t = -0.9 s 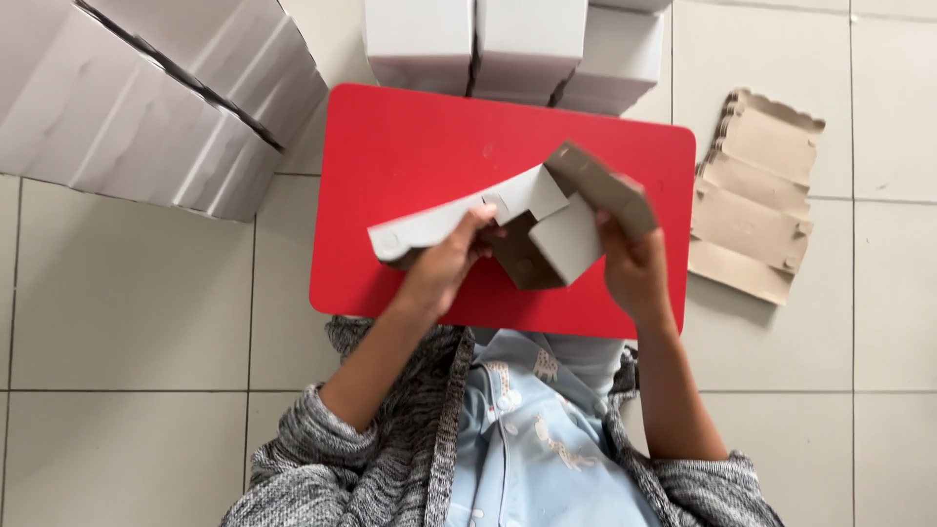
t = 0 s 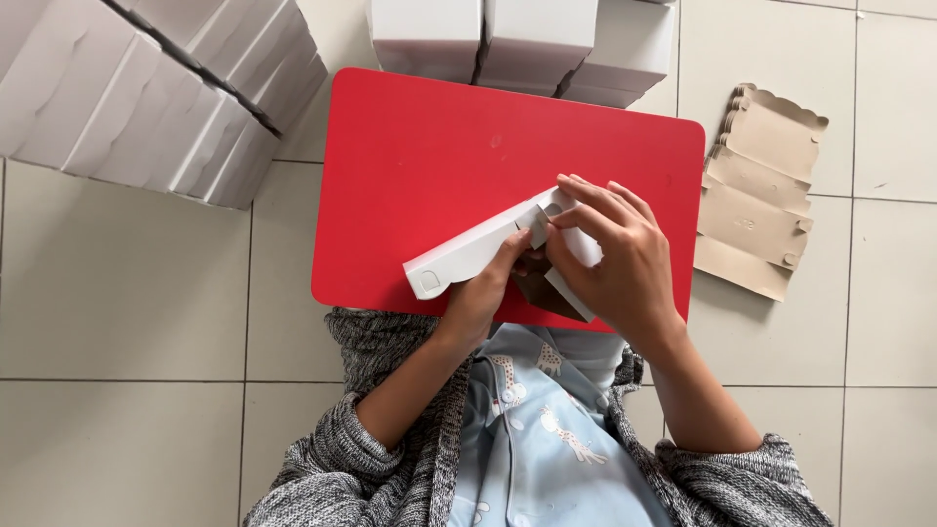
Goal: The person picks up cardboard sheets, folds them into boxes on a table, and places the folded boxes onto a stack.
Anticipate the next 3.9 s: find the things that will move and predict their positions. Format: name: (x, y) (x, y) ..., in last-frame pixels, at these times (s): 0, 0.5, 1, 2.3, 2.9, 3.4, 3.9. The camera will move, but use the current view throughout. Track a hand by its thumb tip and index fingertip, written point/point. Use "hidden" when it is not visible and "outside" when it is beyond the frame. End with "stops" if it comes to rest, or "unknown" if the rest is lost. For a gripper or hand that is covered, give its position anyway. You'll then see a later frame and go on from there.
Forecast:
white cardboard box: (512, 249) (506, 247) (517, 242) (540, 225) (538, 221) (549, 232) (566, 274)
left hand: (530, 230)/(537, 241) (532, 239)/(538, 237) (542, 272)/(535, 243) (549, 255)/(549, 257) (549, 252)/(555, 258) (481, 334)/(492, 297) (528, 279)/(528, 217)
right hand: (547, 230)/(556, 229) (541, 232)/(547, 226) (538, 251)/(545, 215) (597, 257)/(610, 266) (578, 263)/(583, 257) (644, 232)/(648, 213) (592, 225)/(606, 198)

